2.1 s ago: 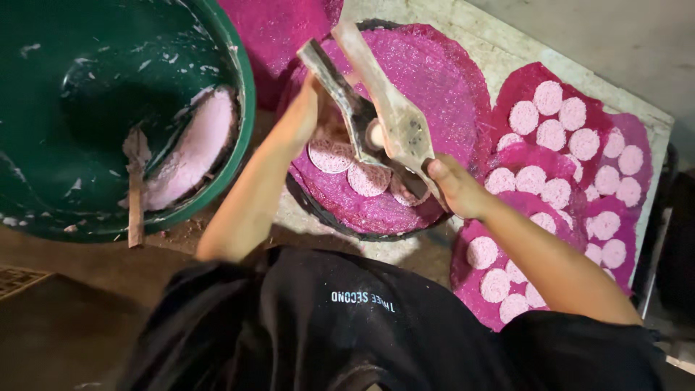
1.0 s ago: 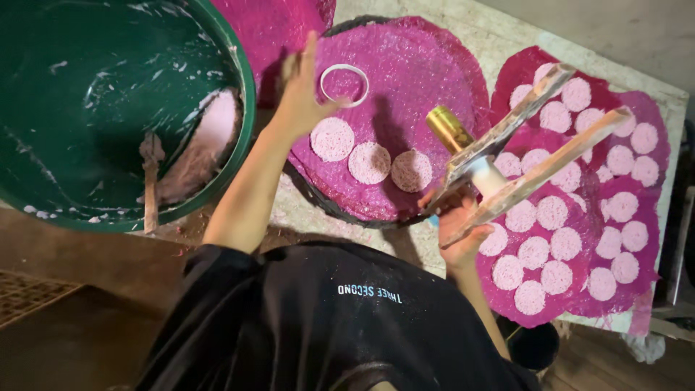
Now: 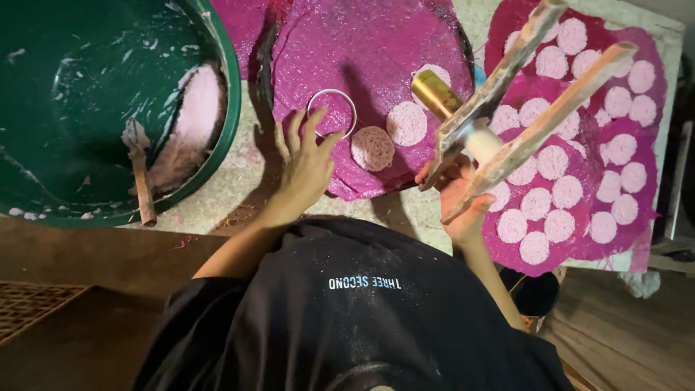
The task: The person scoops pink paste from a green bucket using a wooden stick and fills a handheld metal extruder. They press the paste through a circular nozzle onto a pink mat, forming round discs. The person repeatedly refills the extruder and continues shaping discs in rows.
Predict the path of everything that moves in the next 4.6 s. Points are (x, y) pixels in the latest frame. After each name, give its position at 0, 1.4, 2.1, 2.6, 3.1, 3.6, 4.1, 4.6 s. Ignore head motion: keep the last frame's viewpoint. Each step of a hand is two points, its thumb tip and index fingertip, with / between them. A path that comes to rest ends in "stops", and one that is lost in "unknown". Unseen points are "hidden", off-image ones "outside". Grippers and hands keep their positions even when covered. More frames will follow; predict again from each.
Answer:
two-handled extruder with brass nozzle: (476, 139) (349, 88) (347, 92) (374, 89) (499, 124) (486, 109) (403, 78) (400, 70)
white ring mold: (331, 114) (327, 122) (327, 122) (327, 122) (352, 97) (382, 89) (381, 98) (381, 98)
left hand: (333, 162)/(339, 136) (258, 16)/(273, 25) (255, 14)/(274, 27) (285, 73)/(290, 29) (354, 133)/(350, 56) (394, 91)/(388, 34) outside/(338, 24) (333, 0)/(339, 21)
right hand: (496, 205)/(439, 156) (384, 99)/(389, 122) (385, 102)/(390, 136) (426, 144)/(394, 143) (526, 184)/(468, 152) (519, 154)/(465, 159) (435, 90)/(443, 129) (434, 80)/(442, 105)

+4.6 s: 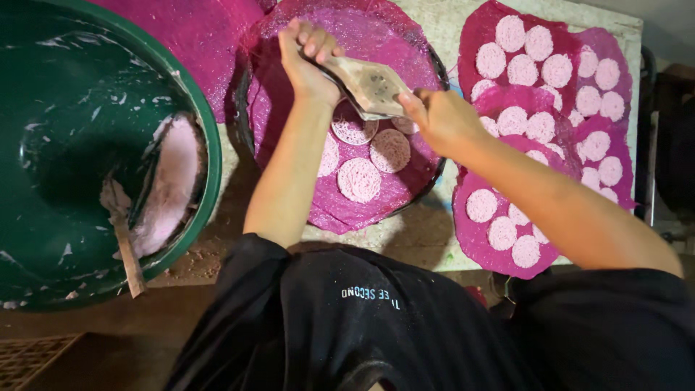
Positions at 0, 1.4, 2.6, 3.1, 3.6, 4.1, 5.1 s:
two-handled extruder with brass nozzle: (369, 89) outside outside outside outside outside outside
wooden scooping stick: (123, 236) (123, 236) (109, 179) (105, 199) (68, 199) outside outside
left hand: (293, 23)/(302, 44) (195, 382)/(209, 341) outside outside outside outside outside
right hand: (404, 98)/(415, 119) outside (134, 162)/(150, 165) (123, 202)/(123, 193) (100, 201)/(96, 187) outside (74, 198)/(30, 169)

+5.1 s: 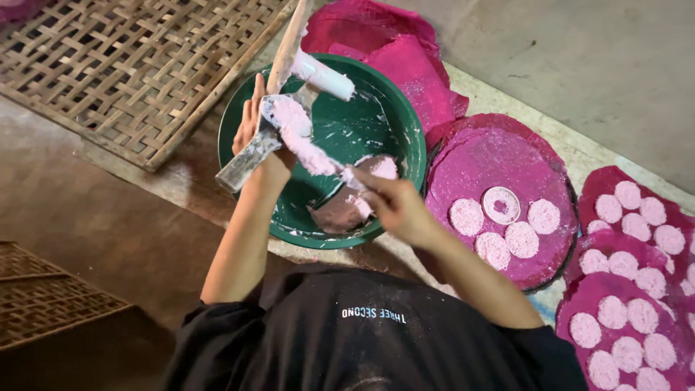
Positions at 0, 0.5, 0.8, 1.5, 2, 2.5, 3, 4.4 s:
two-handled extruder with brass nozzle: (277, 112) (301, 111) (316, 127) (293, 155) (294, 146) (303, 151) (270, 125) (295, 116)
wooden scooping stick: (342, 174) (352, 170) (374, 155) (376, 162) (366, 157) (342, 163) (340, 162) (349, 119)
left hand: (300, 114)/(269, 78) (317, 119)/(281, 71) (322, 135)/(305, 83) (316, 166)/(310, 129) (314, 175)/(304, 132) (318, 163)/(304, 119) (294, 131)/(264, 92) (327, 144)/(317, 110)
right hand: (367, 190)/(357, 165) (374, 185)/(365, 159) (397, 166)/(381, 145) (409, 182)/(402, 171) (391, 181)/(387, 171) (367, 180)/(366, 169) (362, 180)/(350, 153) (358, 134)/(353, 120)

